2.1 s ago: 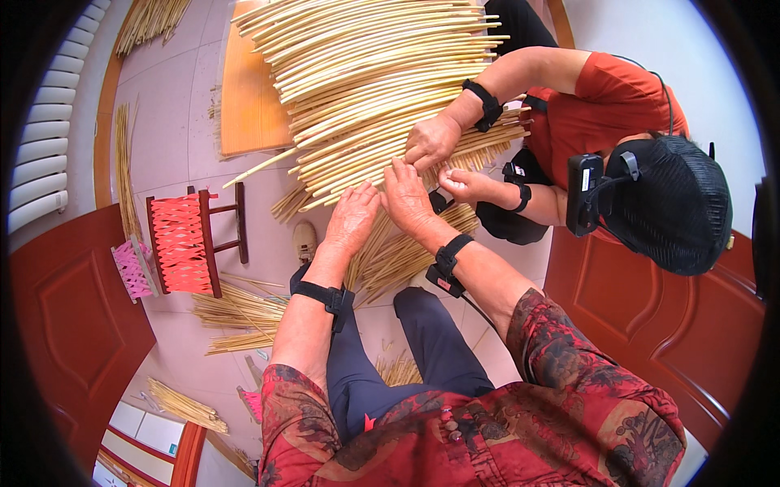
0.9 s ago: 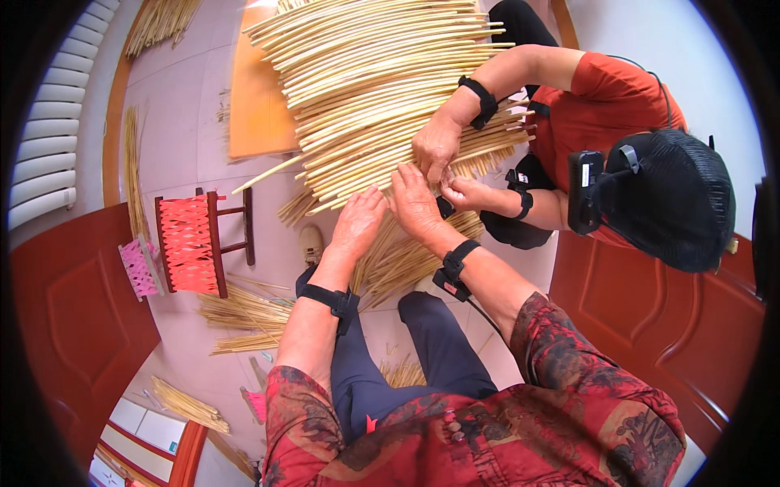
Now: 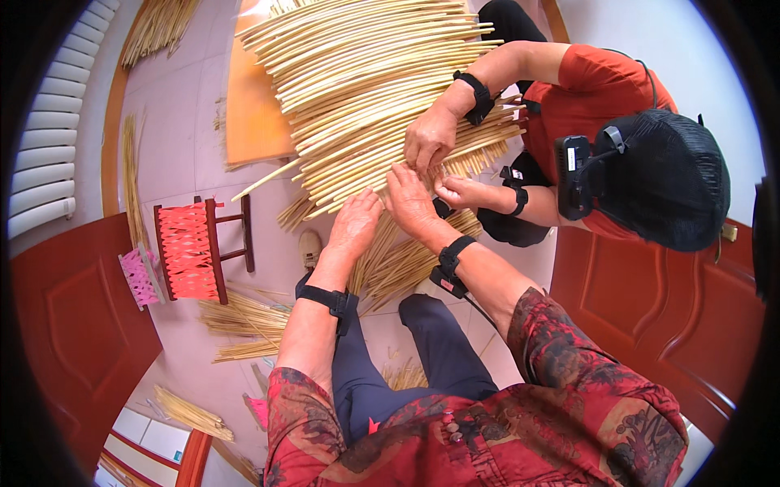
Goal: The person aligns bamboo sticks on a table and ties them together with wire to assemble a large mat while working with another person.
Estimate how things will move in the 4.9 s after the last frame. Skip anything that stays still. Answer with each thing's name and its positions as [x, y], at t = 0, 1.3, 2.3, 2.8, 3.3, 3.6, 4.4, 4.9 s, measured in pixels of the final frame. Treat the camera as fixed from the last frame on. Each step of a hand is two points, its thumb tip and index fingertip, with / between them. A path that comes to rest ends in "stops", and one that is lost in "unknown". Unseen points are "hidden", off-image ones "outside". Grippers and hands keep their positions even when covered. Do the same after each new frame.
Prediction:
left hand: [372, 214]/[379, 204] [347, 225]/[351, 208] [336, 202]/[338, 199] [338, 198]/[338, 194] [341, 200]/[340, 198] [337, 200]/[334, 198] [325, 196]/[322, 192] [333, 189]/[333, 183]
right hand: [392, 197]/[391, 173] [396, 189]/[392, 171] [397, 185]/[395, 168] [369, 199]/[364, 199] [364, 201]/[361, 205] [370, 205]/[367, 204] [356, 203]/[353, 206] [389, 189]/[388, 184]

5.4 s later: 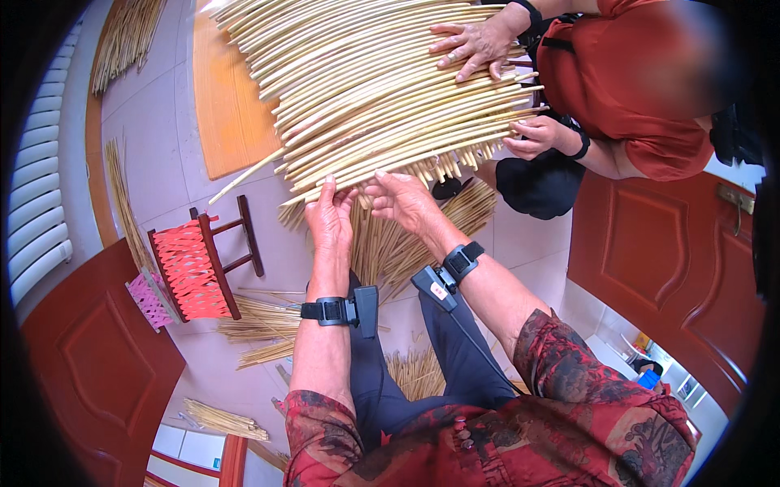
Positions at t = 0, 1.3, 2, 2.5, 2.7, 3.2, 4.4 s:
bamboo stick mat: [384, 80] [368, 64] stops
left hand: [329, 176]/[330, 173] [328, 212]/[330, 212] [327, 302]/[321, 295] [268, 309]/[260, 301] [268, 328]/[261, 319] [305, 367]/[302, 365] [296, 428]/[296, 425]
right hand: [380, 170]/[371, 179] [417, 276]/[414, 281] [458, 253]/[457, 242] [475, 249]/[473, 236] [489, 248]/[486, 235] [542, 228]/[535, 210] [248, 276]/[262, 274]

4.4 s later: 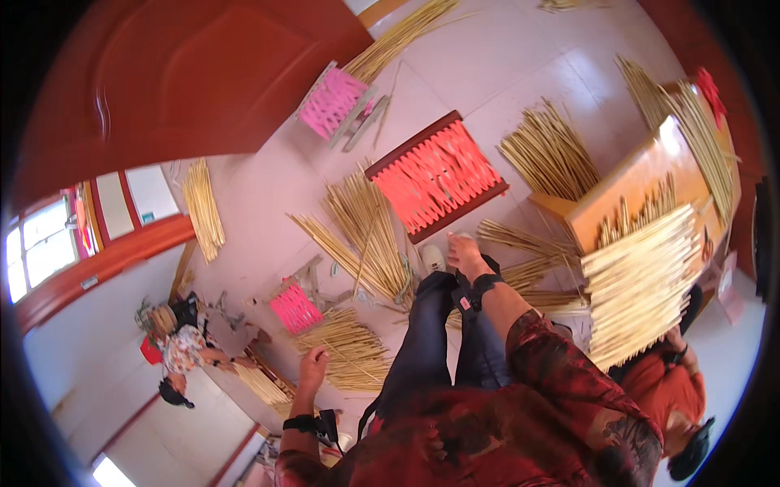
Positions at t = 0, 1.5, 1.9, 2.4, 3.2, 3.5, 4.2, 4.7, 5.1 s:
red woven folding stool with dark frame: [436, 178] [358, 187] [337, 194] [320, 190] [351, 183] [393, 172] [459, 128] [424, 128] [427, 144]
left hand: [326, 352]/[323, 348] [398, 365]/[400, 361] [441, 348]/[444, 343] [496, 330]/[496, 323] [412, 362]/[414, 359] [372, 349]/[376, 345] [377, 333]/[380, 331] [375, 325]/[380, 323] [414, 329]/[419, 329]
right hand: [449, 231]/[450, 240] [373, 144]/[379, 129] [338, 150]/[332, 133] [309, 148]/[301, 136] [338, 143]/[334, 127] [381, 142]/[388, 121] [441, 92]/[441, 80] [402, 169]/[410, 166] [335, 199]/[336, 196]

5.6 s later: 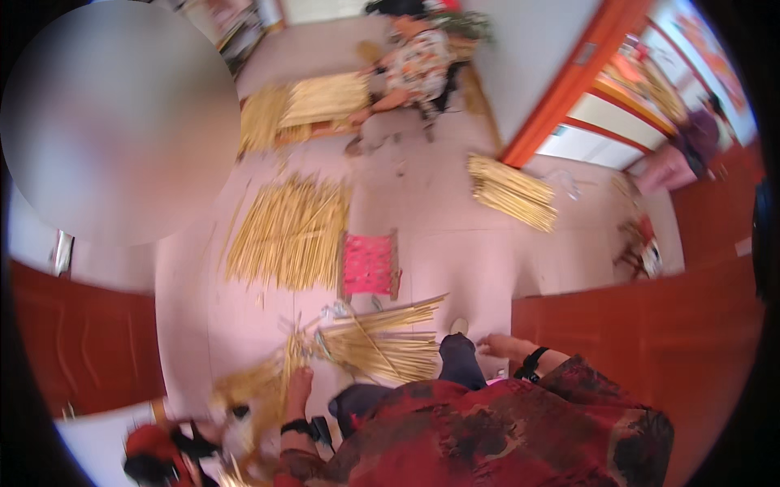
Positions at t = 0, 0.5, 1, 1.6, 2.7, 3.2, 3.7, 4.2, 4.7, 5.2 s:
left hand: [317, 383]/[313, 385] [393, 403]/[392, 405] [394, 301]/[392, 304] [493, 302]/[493, 304] [450, 293]/[450, 297] [447, 281]/[447, 286] [478, 289]/[478, 291] [418, 297]/[419, 304] [386, 299]/[381, 312] [342, 314]/[346, 316]
right hand: [480, 359]/[477, 350] [500, 276]/[492, 269] [481, 213]/[474, 213] [434, 175]/[429, 177] [386, 164]/[383, 169] [365, 173]/[360, 178] [379, 186]/[375, 189] [379, 186]/[374, 191] [381, 182]/[375, 186] [371, 198]/[374, 199]

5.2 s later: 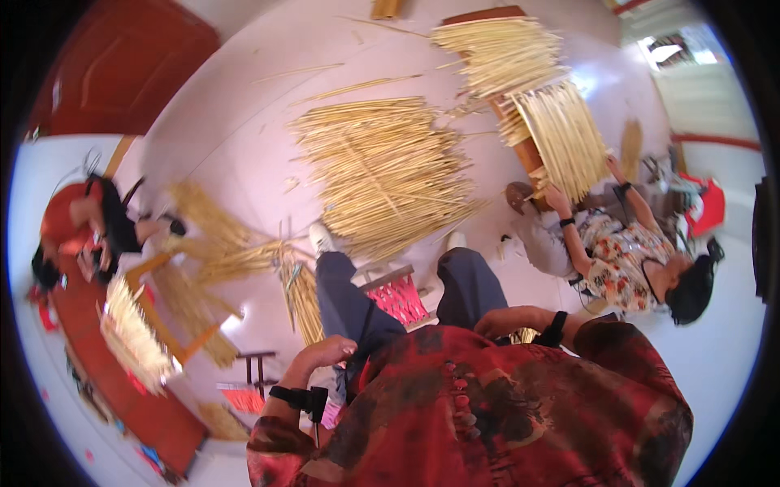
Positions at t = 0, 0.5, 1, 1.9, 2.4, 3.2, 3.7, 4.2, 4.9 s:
deep pink woven folding stool with grey frame: [396, 300] [385, 307] [404, 329] hidden hidden [394, 287] stops
left hand: [351, 359]/[351, 359] [315, 300]/[314, 288] [307, 291]/[306, 281] [315, 271]/[311, 268] [310, 253]/[310, 246] [313, 260]/[317, 253] [338, 232]/[342, 227] [324, 230]/[332, 223] [322, 225]/[329, 221]
right hand: [481, 342]/[481, 342] [382, 290]/[380, 279] [405, 322]/[405, 315] [393, 250]/[383, 232] [468, 203]/[460, 197] [488, 180]/[483, 175] [452, 192]/[452, 187] [434, 201]/[435, 198] [431, 190]/[432, 186]

